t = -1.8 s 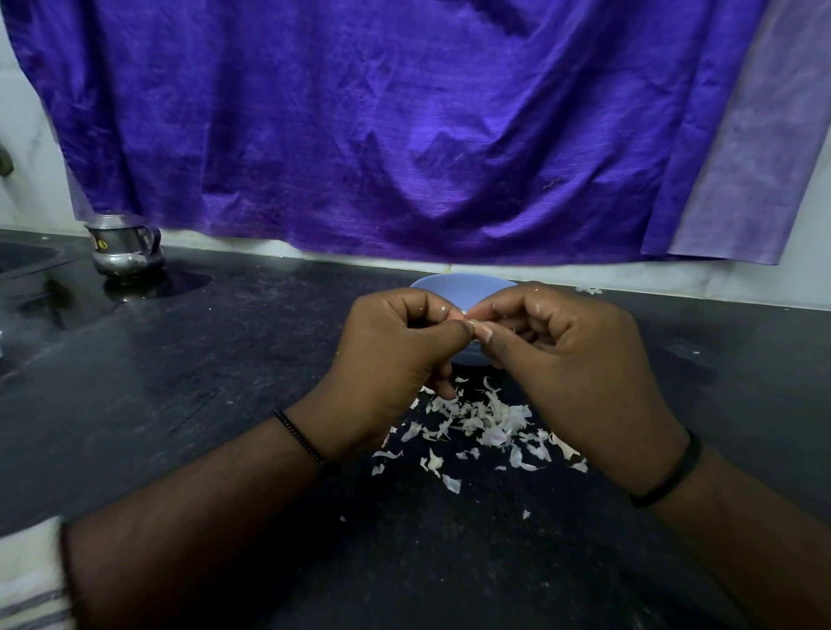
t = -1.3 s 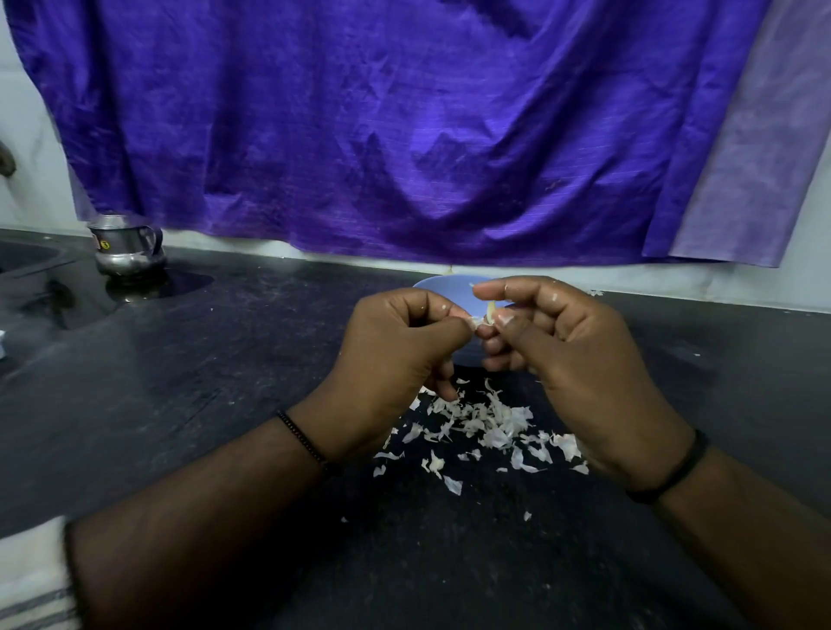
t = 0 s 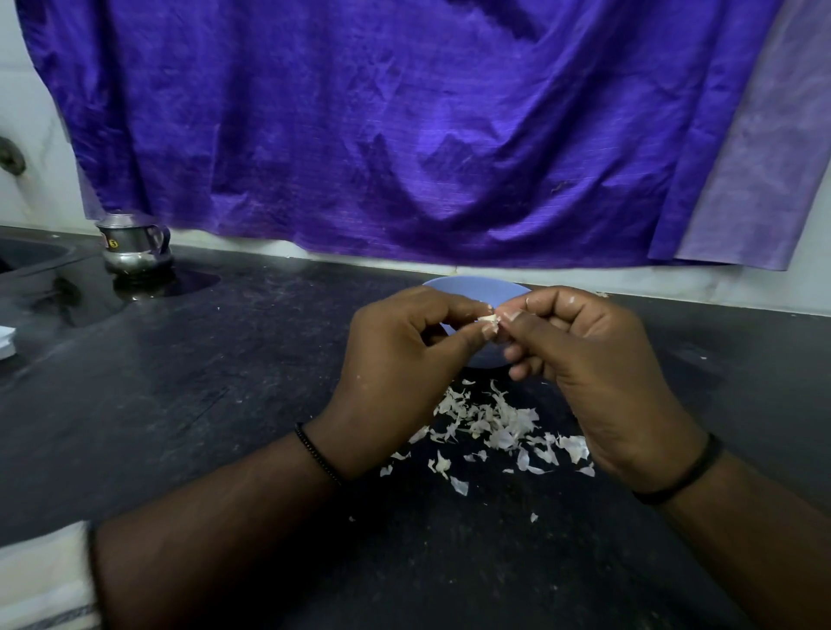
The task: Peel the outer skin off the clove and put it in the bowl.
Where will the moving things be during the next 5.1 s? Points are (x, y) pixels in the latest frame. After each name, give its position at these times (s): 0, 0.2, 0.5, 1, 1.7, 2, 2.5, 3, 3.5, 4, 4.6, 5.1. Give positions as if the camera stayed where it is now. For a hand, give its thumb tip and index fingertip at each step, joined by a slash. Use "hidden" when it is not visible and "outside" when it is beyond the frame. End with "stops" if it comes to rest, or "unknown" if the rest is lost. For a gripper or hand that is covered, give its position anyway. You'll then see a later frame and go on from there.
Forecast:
left hand: (490, 327)/(497, 306) (477, 318)/(481, 309) (480, 324)/(484, 302) (481, 321)/(483, 323) (479, 315)/(479, 330) (482, 322)/(485, 336) (480, 327)/(494, 318) (485, 338)/(501, 335) (485, 334)/(503, 335) (482, 328)/(495, 316) (474, 331)/(492, 331) (480, 328)/(505, 334)
right hand: (506, 318)/(498, 318) (506, 313)/(492, 312) (493, 320)/(490, 321) (493, 319)/(495, 325) (491, 312)/(491, 315) (492, 316)/(491, 323) (492, 319)/(489, 323) (494, 339)/(494, 338) (497, 336)/(497, 336) (498, 319)/(492, 324) (494, 327)/(489, 328) (497, 327)/(497, 328)

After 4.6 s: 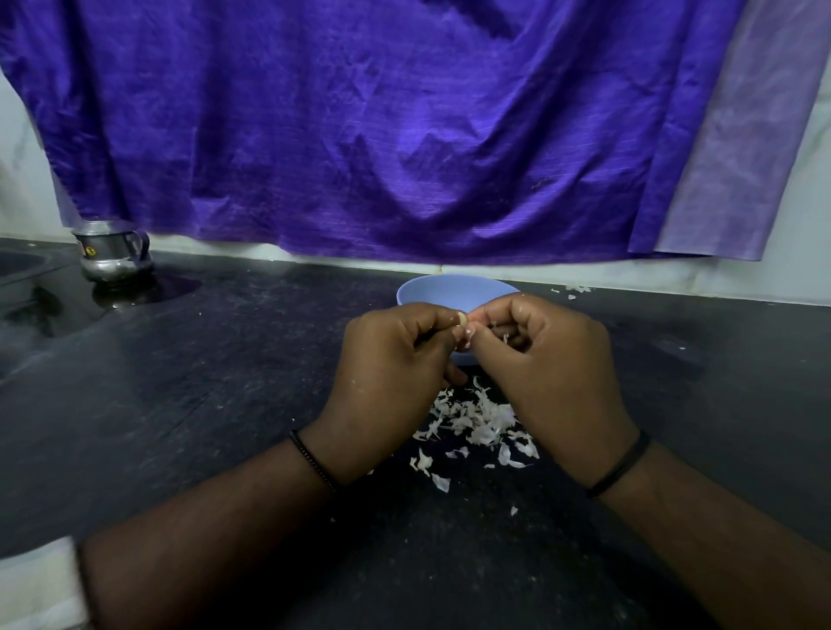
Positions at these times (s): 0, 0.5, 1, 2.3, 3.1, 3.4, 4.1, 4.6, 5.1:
left hand: (453, 329)/(471, 328) (458, 325)/(483, 331) (453, 320)/(477, 338) (454, 325)/(478, 345) (451, 312)/(456, 347) (456, 319)/(471, 345) (460, 325)/(458, 314) (450, 331)/(448, 330) (451, 331)/(448, 335)
right hand: (472, 324)/(467, 325) (475, 324)/(475, 325) (480, 324)/(480, 329) (471, 336)/(476, 341) (461, 334)/(469, 320) (476, 318)/(476, 314) (472, 323)/(468, 312) (460, 334)/(458, 327) (460, 335)/(458, 327)

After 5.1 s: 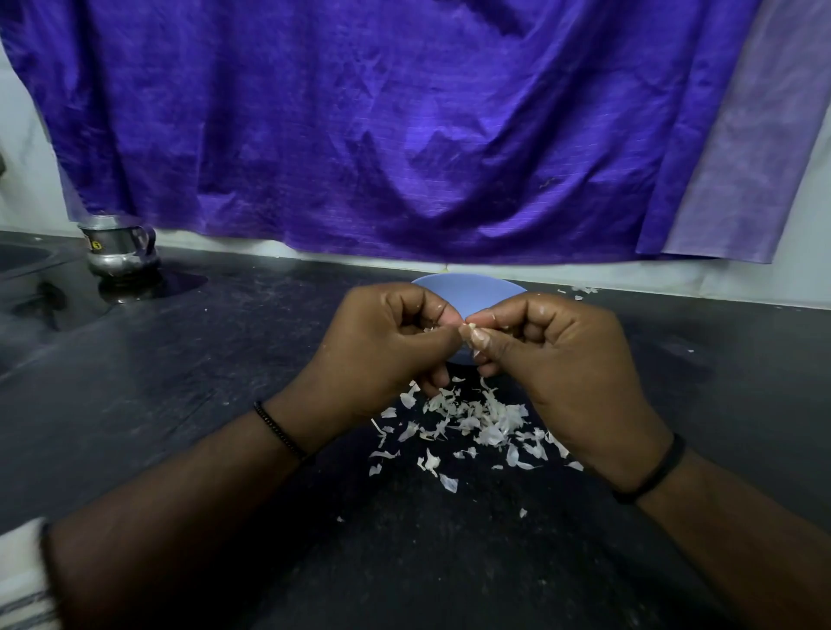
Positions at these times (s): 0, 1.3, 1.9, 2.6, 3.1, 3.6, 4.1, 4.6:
small garlic clove: (470, 327) (472, 335) (473, 327) (477, 324) (471, 316) (475, 315) (475, 316) (485, 304)
left hand: (461, 330)/(458, 335) (460, 335)/(461, 342) (463, 329)/(462, 336) (464, 325)/(468, 334) (456, 318)/(462, 327) (462, 317)/(470, 333) (441, 308)/(447, 317) (461, 303)/(465, 291)
right hand: (470, 335)/(468, 327) (470, 336)/(465, 329) (468, 330)/(472, 324) (474, 335)/(474, 320) (473, 317)/(466, 319) (479, 317)/(483, 330) (482, 320)/(486, 330) (488, 308)/(468, 327)

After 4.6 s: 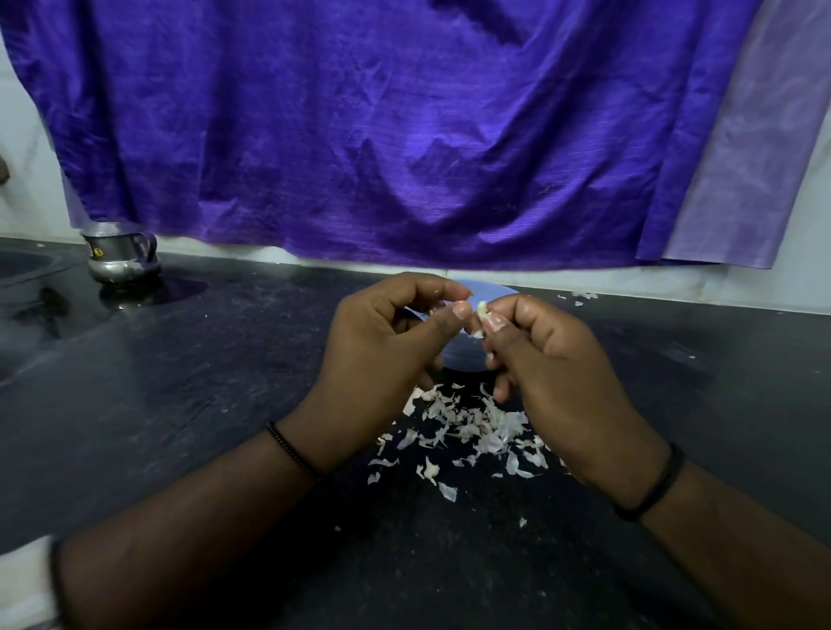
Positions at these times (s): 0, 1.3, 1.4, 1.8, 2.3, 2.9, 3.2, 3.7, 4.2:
small garlic clove: (483, 310) (471, 329) (472, 329) (468, 324) (475, 318) (473, 326) (475, 321) (475, 317) (469, 311)
left hand: (459, 310)/(463, 297) (456, 320)/(470, 319) (459, 319)/(473, 317) (463, 321)/(470, 311) (463, 321)/(469, 320) (465, 323)/(477, 323) (465, 323)/(464, 314) (460, 324)/(464, 337) (459, 316)/(461, 334)
right hand: (486, 314)/(467, 334) (483, 323)/(472, 345) (484, 321)/(473, 340) (482, 323)/(470, 331) (476, 326)/(468, 324) (479, 327)/(472, 316) (484, 322)/(476, 315) (486, 322)/(470, 324) (472, 328)/(475, 328)

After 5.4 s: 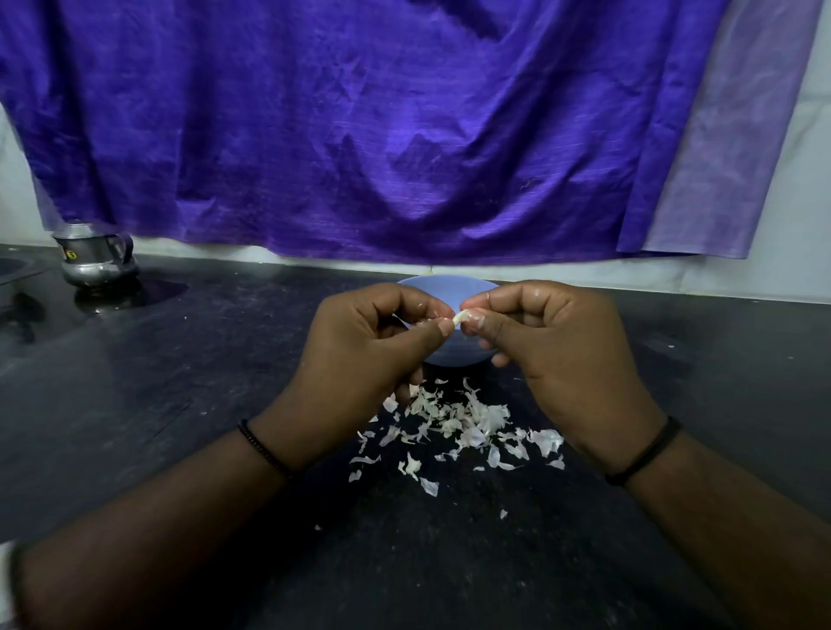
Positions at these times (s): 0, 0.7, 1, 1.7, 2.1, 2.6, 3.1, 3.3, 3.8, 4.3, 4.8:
small garlic clove: (461, 317) (447, 337) (445, 336) (454, 327) (445, 333) (454, 327) (446, 334) (443, 335) (445, 331) (454, 327) (445, 332)
left hand: (444, 326)/(444, 324) (440, 337)/(441, 341) (435, 335)/(439, 340) (443, 330)/(445, 333) (436, 333)/(438, 341) (439, 323)/(443, 333) (443, 339)/(446, 350) (438, 342)/(450, 355) (436, 335)/(439, 346) (440, 327)/(446, 337) (438, 335)/(434, 339)
right hand: (465, 315)/(465, 310) (449, 331)/(446, 324) (446, 330)/(446, 324) (459, 319)/(462, 317) (448, 327)/(450, 327) (460, 317)/(460, 313) (449, 336)/(450, 331) (446, 338)/(447, 331) (448, 332)/(447, 331) (460, 324)/(457, 320) (448, 334)/(444, 329)

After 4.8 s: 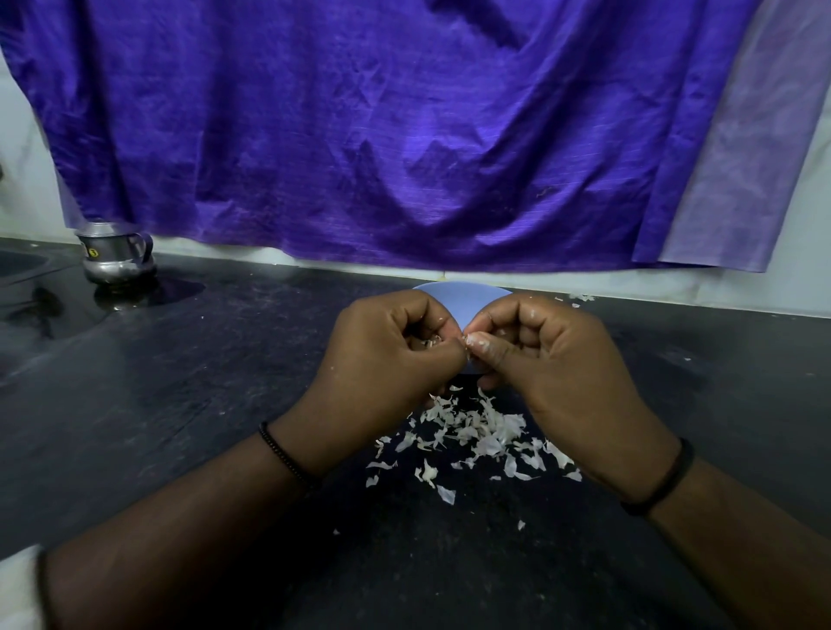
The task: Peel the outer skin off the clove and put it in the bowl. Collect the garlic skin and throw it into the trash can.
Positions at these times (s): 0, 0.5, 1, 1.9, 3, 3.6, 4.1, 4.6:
small garlic clove: (465, 340) (467, 336) (476, 321) (504, 304) hidden hidden hidden hidden
left hand: (458, 343)/(454, 347) (448, 330)/(449, 337) (447, 326)/(454, 330) (445, 363)/(445, 373) (454, 399)/(440, 388) (446, 397)/(432, 399) (441, 365)/(421, 401) (419, 332)/(440, 349)
right hand: (468, 342)/(465, 337) (477, 332)/(475, 329) (481, 325)/(466, 313) (508, 302)/(504, 296) (509, 409)/(467, 399) (524, 426)/(519, 398) (523, 409)/(544, 384) (496, 380)/(475, 369)

